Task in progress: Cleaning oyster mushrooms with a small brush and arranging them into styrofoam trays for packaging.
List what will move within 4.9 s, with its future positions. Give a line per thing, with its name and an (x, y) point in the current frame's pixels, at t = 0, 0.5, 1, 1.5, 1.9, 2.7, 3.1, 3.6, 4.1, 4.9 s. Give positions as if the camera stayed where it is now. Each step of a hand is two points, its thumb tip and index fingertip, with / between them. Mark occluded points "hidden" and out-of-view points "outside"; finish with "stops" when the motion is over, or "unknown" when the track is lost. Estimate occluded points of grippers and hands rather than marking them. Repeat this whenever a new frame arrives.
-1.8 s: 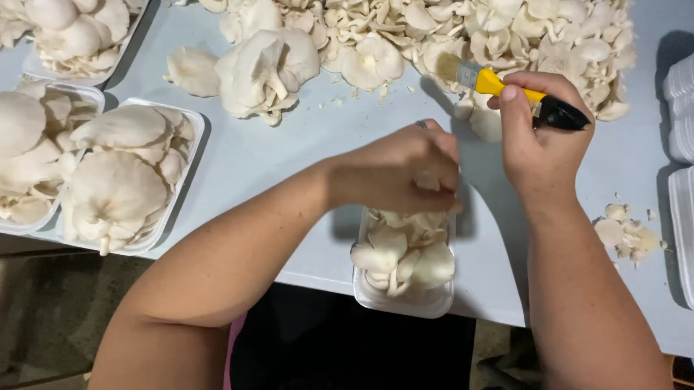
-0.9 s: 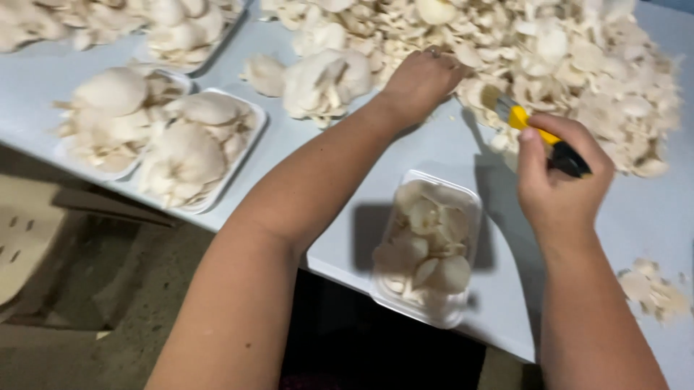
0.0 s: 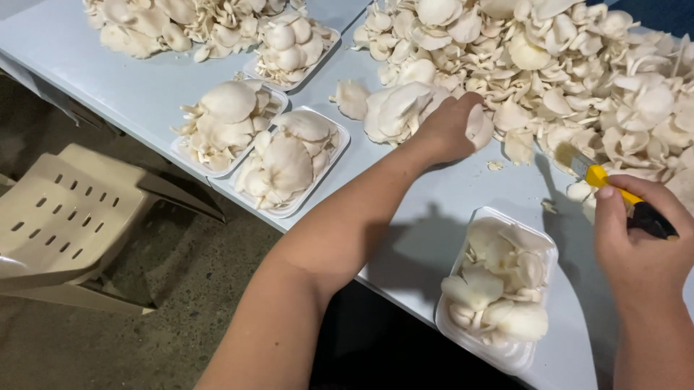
small brush with yellow and black handle: (611, 184) (608, 185) (605, 187) (602, 187) (598, 188) (597, 190) (595, 190) (594, 193) (598, 189) (595, 178)
small white oyster mushroom: (478, 126) (477, 119) (483, 127) (482, 125) (478, 123) (467, 106) (470, 107) (475, 114) (476, 109) (519, 133)
left hand: (474, 141)/(480, 103) (462, 137)/(467, 95) (461, 144)/(484, 100) (456, 145)/(486, 91) (455, 142)/(478, 93) (460, 132)/(461, 93) (464, 128)/(468, 93) (470, 134)/(478, 95) (466, 130)/(476, 90) (514, 159)/(525, 149)
right hand: (610, 186)/(610, 182) (609, 187)/(609, 182) (607, 189)/(607, 182) (603, 189)/(604, 181) (597, 190)/(598, 183) (599, 194)/(596, 185) (597, 194)/(593, 186) (596, 196)/(597, 186) (600, 197)/(598, 185) (632, 191)/(615, 176)

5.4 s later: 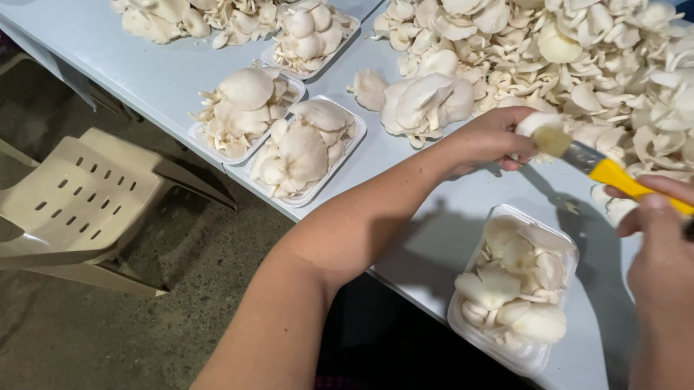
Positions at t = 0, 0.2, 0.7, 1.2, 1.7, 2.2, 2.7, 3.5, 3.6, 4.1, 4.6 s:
right hand: (656, 198)/(638, 182) (651, 196)/(633, 180) (641, 201)/(626, 186) (642, 201)/(630, 184) (638, 203)/(628, 184) (635, 197)/(627, 182) (636, 198)/(624, 181) (633, 197)/(624, 180) stops

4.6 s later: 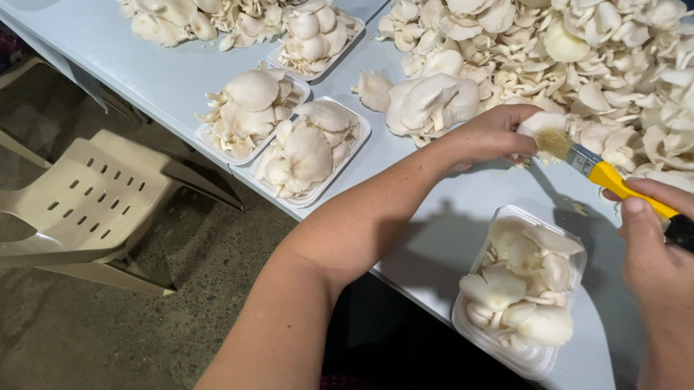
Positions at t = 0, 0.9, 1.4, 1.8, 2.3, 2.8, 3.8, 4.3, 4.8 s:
small brush with yellow and black handle: (619, 184) (619, 185) (618, 186) (618, 187) (641, 186) (647, 189) (647, 192) (637, 191) (630, 187)
small white oyster mushroom: (541, 127) (541, 127) (542, 127) (542, 130) (510, 153) (494, 154) stops
left hand: (536, 149)/(559, 133) (537, 150)/(555, 138) (537, 150)/(555, 137) (536, 150)/(551, 138) (495, 155)/(519, 136) (389, 354)/(473, 364) (199, 81)/outside (503, 188)/(588, 131) (539, 155)/(569, 95)
right hand: (637, 197)/(631, 182) (637, 200)/(630, 182) (637, 200)/(630, 182) (634, 201)/(628, 185) (657, 197)/(651, 182) (653, 196)/(655, 185) (651, 196)/(651, 186) (641, 202)/(643, 189) (637, 199)/(636, 184)

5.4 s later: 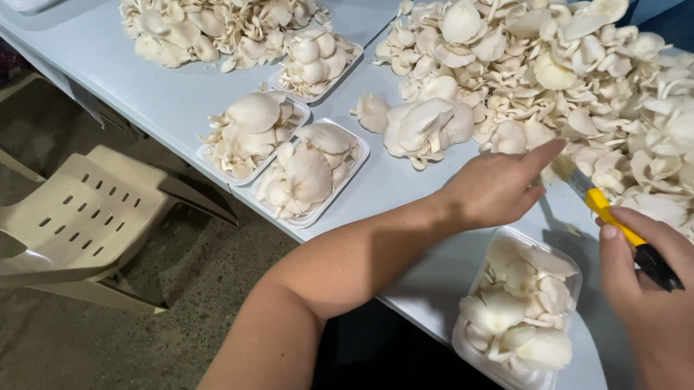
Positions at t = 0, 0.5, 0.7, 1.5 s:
small brush with yellow and black handle: (607, 211) (596, 219) (595, 219) (583, 220)
left hand: (542, 187)/(562, 140) (549, 204)/(565, 168) (548, 205)/(563, 171) (557, 215)/(590, 183)
right hand: (616, 227)/(616, 212) (599, 229)/(602, 214) (600, 229)/(599, 214) (587, 231)/(588, 214)

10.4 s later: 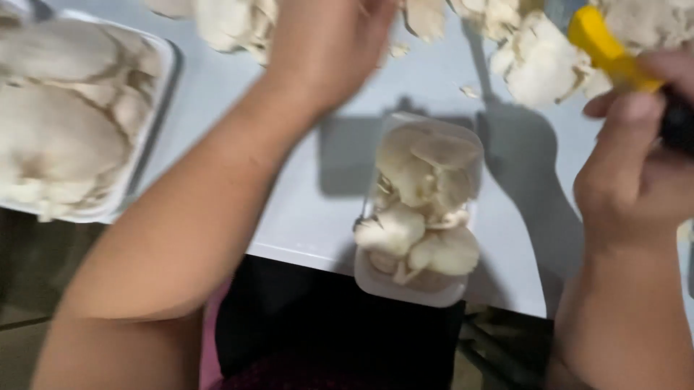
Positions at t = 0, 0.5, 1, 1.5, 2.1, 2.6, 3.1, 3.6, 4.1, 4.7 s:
small brush with yellow and black handle: (623, 63) (562, 85) (598, 57) (569, 81) (534, 82) (539, 80) (556, 79) (645, 43) (615, 47) (688, 5)
small white oyster mushroom: hidden (395, 44) (418, 37) (415, 24) (404, 19) (416, 37) (415, 30) (504, 145) (474, 200) (480, 206)
right hand: (647, 96)/(647, 59) (601, 82)/(604, 86) (653, 53)/(640, 65) (632, 90)/(601, 96) (565, 82)/(557, 75) (594, 78)/(577, 75) (621, 80)/(589, 77) outside/(689, 43) (674, 45)/(654, 45) (666, 51)/(674, 29)

